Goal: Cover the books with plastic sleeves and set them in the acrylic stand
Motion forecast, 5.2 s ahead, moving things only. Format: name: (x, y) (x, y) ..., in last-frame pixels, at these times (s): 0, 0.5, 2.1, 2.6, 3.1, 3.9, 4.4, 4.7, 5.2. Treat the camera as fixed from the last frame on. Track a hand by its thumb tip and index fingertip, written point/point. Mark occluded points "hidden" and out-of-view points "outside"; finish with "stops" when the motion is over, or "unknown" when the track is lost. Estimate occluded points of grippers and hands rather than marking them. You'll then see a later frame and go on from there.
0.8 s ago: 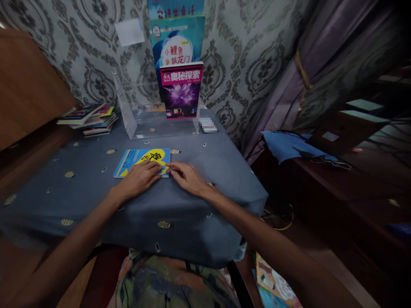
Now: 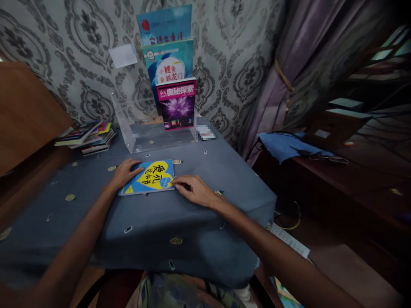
blue book with yellow heart: (149, 177) (147, 177) (150, 150) (157, 156) (155, 153) (175, 118) (178, 86) (180, 91) (177, 94)
left hand: (143, 167)/(142, 163) (143, 168)/(142, 165) (132, 140)/(137, 142) (136, 145)/(145, 150) (143, 146)/(146, 146) (164, 119)/(162, 115) (166, 93)/(163, 82) (168, 98)/(166, 89) (167, 98)/(164, 94)
right hand: (176, 185)/(169, 185) (174, 188)/(169, 189) (160, 145)/(160, 145) (169, 157)/(167, 150) (173, 154)/(171, 157) (188, 118)/(186, 115) (192, 85)/(190, 80) (192, 92)/(190, 86) (192, 94)/(189, 89)

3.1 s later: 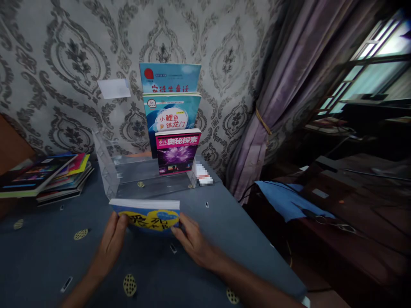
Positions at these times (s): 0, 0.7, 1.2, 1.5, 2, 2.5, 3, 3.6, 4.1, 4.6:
blue book with yellow heart: (147, 222) (175, 175) (180, 139) (180, 142) (176, 142) (175, 148) (177, 152) stops
left hand: (130, 215)/(133, 206) (161, 178)/(159, 169) (166, 146)/(162, 132) (167, 149)/(165, 138) (164, 147)/(161, 142) (160, 146)/(156, 140) (161, 148)/(158, 143) (160, 149)/(161, 148) stops
right hand: (172, 227)/(168, 227) (191, 177)/(187, 171) (197, 142)/(193, 133) (195, 145)/(191, 136) (193, 144)/(189, 137) (191, 149)/(190, 149) (194, 152)/(192, 144) (194, 150)/(189, 150) (194, 152)/(189, 148) (195, 154)/(189, 149)

